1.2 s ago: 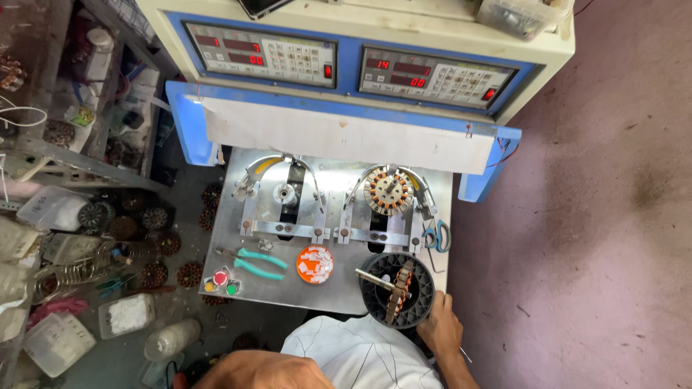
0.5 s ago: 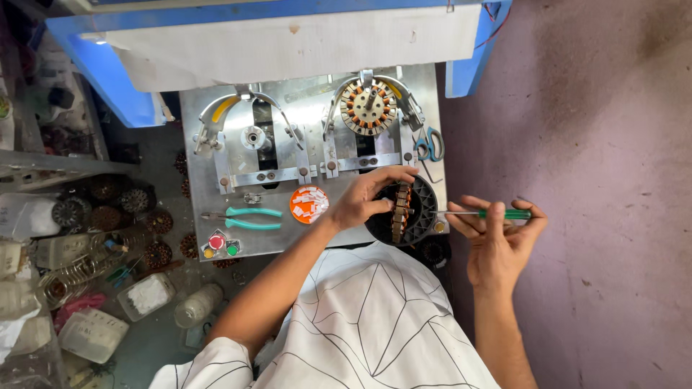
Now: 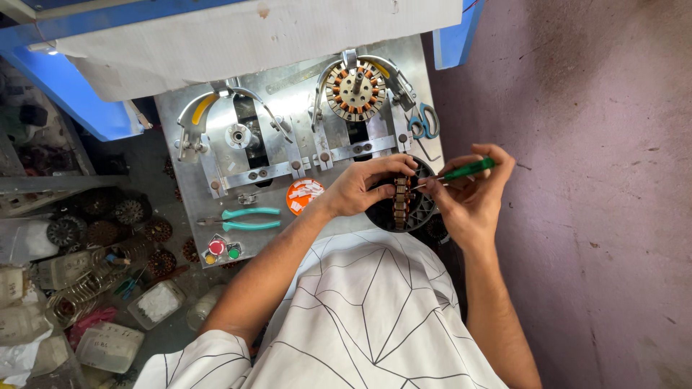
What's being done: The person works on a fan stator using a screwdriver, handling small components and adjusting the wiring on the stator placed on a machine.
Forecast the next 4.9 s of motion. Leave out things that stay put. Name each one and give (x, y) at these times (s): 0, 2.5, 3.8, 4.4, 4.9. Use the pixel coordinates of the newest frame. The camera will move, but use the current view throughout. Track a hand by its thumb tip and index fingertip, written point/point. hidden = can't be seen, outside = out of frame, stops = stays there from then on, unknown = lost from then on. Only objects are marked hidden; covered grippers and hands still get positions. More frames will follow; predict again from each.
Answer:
green-handled screwdriver: (454, 175) hidden (443, 211) (458, 191) (445, 205)
copper-wound fan stator with shaft: (401, 200) (427, 151) (412, 205) (424, 211) (428, 212)
left hand: (396, 193)/(412, 174) (372, 216)/(367, 212) (410, 195)/(424, 169) (413, 185)/(427, 166) (415, 188)/(429, 168)
right hand: (429, 178)/(472, 151) (386, 200)/(394, 194) (427, 193)/(432, 188) stops

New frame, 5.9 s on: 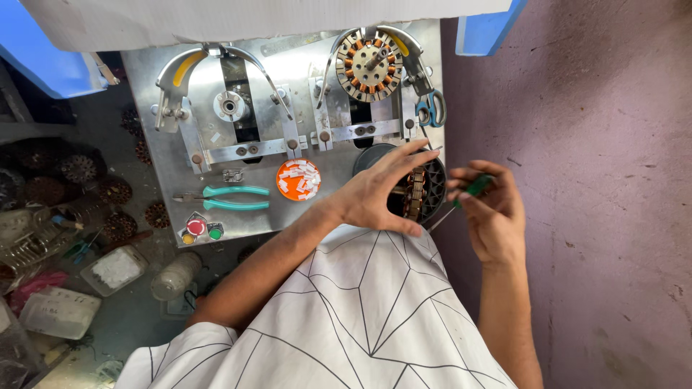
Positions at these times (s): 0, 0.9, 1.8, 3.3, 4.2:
green-handled screwdriver: (463, 198) (462, 236) (456, 218) hidden (450, 235)
copper-wound fan stator with shaft: (415, 192) (428, 202) (425, 202) (419, 191) (425, 201)
small white insulation piece: hidden hidden hidden (378, 225) (430, 208)
left hand: (414, 228)/(433, 155) (410, 207)/(434, 182) (409, 196)/(424, 171) (371, 222)/(372, 217) (408, 201)/(434, 177)
right hand: (463, 192)/(477, 168) (442, 223)/(484, 245) (442, 203)/(485, 199) (387, 231)/(388, 225) (433, 213)/(440, 211)

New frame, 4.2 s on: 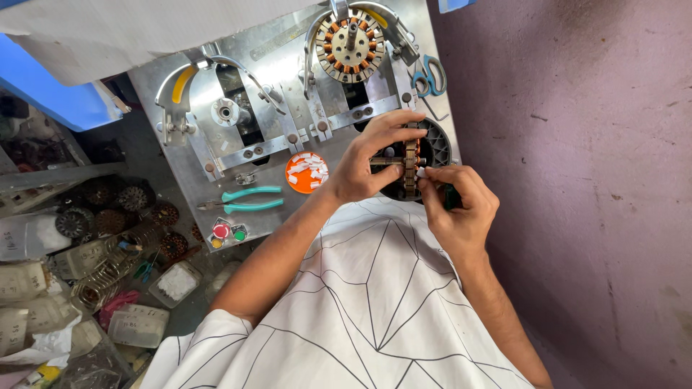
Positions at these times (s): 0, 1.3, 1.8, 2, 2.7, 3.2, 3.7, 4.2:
green-handled screwdriver: (448, 197) (436, 181) (459, 165) (454, 156) (475, 164) (468, 192) (457, 194) (470, 159)
left hand: (398, 169)/(418, 138) (407, 165)/(419, 143) (403, 173)/(419, 141) (403, 173)/(419, 141) (406, 199)/(414, 123) (400, 176)/(423, 137) (405, 171)/(423, 143) (404, 167)/(422, 142)
right hand: (427, 177)/(432, 173) (421, 176)/(422, 166) (425, 168)/(425, 160) (422, 167)/(424, 158) (489, 155)/(508, 144) (449, 181)/(499, 189) (439, 181)/(479, 196) (450, 158)/(491, 140)

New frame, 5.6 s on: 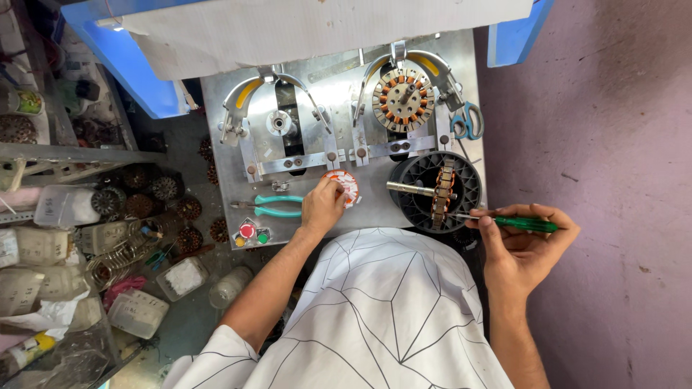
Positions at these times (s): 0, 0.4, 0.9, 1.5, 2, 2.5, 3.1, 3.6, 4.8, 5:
green-handled screwdriver: (505, 220) (458, 241) (464, 237) (474, 231) (466, 226) (467, 222) (488, 202) (477, 195) (483, 207) (507, 203)
small white insulation piece: hidden (370, 197) (431, 221) (453, 203) (453, 201) hidden hidden hidden hidden hidden
left hand: (347, 195)/(340, 192) (364, 200)/(361, 194) (424, 222)/(423, 215) (439, 203)/(461, 184) (441, 199)/(460, 184) (442, 198)/(460, 182) (437, 203)/(458, 179) (435, 198)/(457, 168) (436, 206)/(456, 181) (435, 203)/(455, 181)
right hand: (490, 214)/(534, 211) (440, 227)/(437, 208) (439, 225)/(441, 217) (458, 210)/(463, 204) (455, 209)/(457, 201) (454, 207)/(457, 199) (453, 202)/(457, 194) (459, 202)/(466, 182) (475, 209)/(510, 203) (487, 201)/(533, 191)

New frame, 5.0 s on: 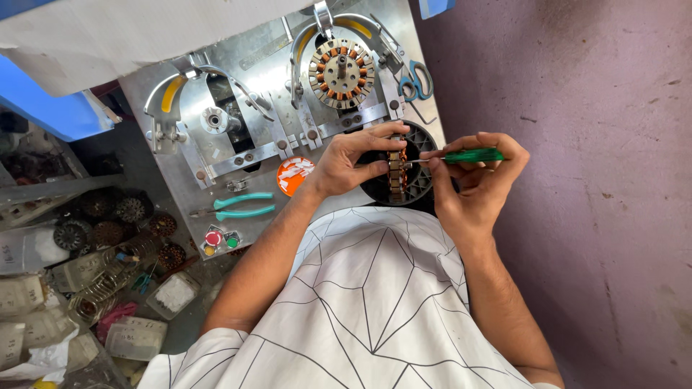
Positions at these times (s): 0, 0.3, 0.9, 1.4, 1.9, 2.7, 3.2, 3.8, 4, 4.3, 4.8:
green-handled screwdriver: (454, 158) (440, 151) (461, 294) (454, 251) (442, 223) (443, 185) (438, 185) (435, 184) (429, 183) (433, 171) (444, 148)
copper-wound fan stator with shaft: (397, 170) (394, 172) (382, 161) (382, 161) (382, 161) (395, 163) (400, 162) (400, 160) (400, 160) (397, 162) (393, 162)
small white insulation piece: hidden hidden hidden (329, 186) (403, 213) (411, 165) (413, 163) (411, 163) hidden hidden hidden
left hand: (388, 172)/(401, 145) (388, 170)/(400, 144) (315, 199)/(311, 193) (328, 194)/(326, 189) (395, 217)/(395, 207) (382, 168)/(393, 137) (396, 171)/(409, 144) (397, 169)/(410, 142) (397, 163)/(411, 141) (396, 163)/(410, 140) (395, 169)/(408, 133)
right hand: (436, 159)/(476, 140) (422, 158)/(451, 131) (455, 305)/(446, 265) (435, 238)/(437, 215) (406, 218)/(411, 213) (417, 172)/(422, 165) (418, 168)/(421, 164) (415, 168)/(418, 163) (414, 168)/(414, 161) (413, 169)/(415, 159) (415, 163)/(419, 152)

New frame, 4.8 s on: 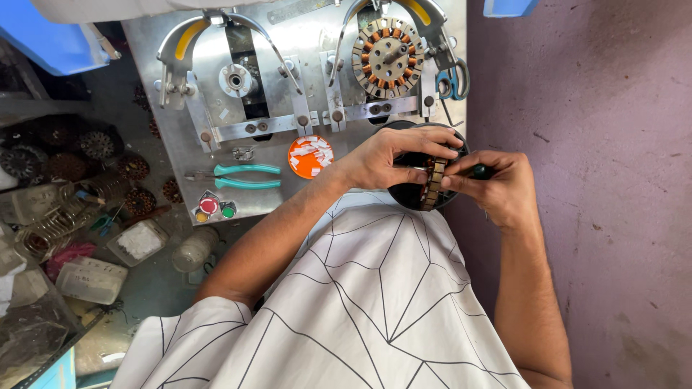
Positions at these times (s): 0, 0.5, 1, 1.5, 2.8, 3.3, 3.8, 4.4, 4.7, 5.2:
green-handled screwdriver: (478, 173) (484, 186) hidden hidden (492, 194) (487, 205) (477, 198) (482, 185) (485, 180) (489, 166)
copper-wound fan stator with shaft: (434, 182) (434, 173) (431, 158) (423, 155) (457, 162) (460, 168) (454, 167) (459, 168) (459, 170) (451, 168)
left hand: (428, 186)/(453, 154) (424, 186)/(423, 163) (431, 191)/(418, 171) (427, 181)/(407, 165) (431, 168)/(441, 141) (442, 170)/(478, 146) (447, 168)/(467, 149) (449, 169)/(470, 149) (449, 170)/(471, 149) (443, 174)/(470, 143)
right hand: (444, 180)/(450, 170) (448, 181)/(453, 171) (441, 166)/(439, 160) (432, 153)/(430, 156) (460, 180)/(464, 169) (470, 183)/(477, 179) (463, 177)/(469, 174) (465, 179)/(468, 163) (462, 179)/(467, 162) (456, 171)/(462, 162)

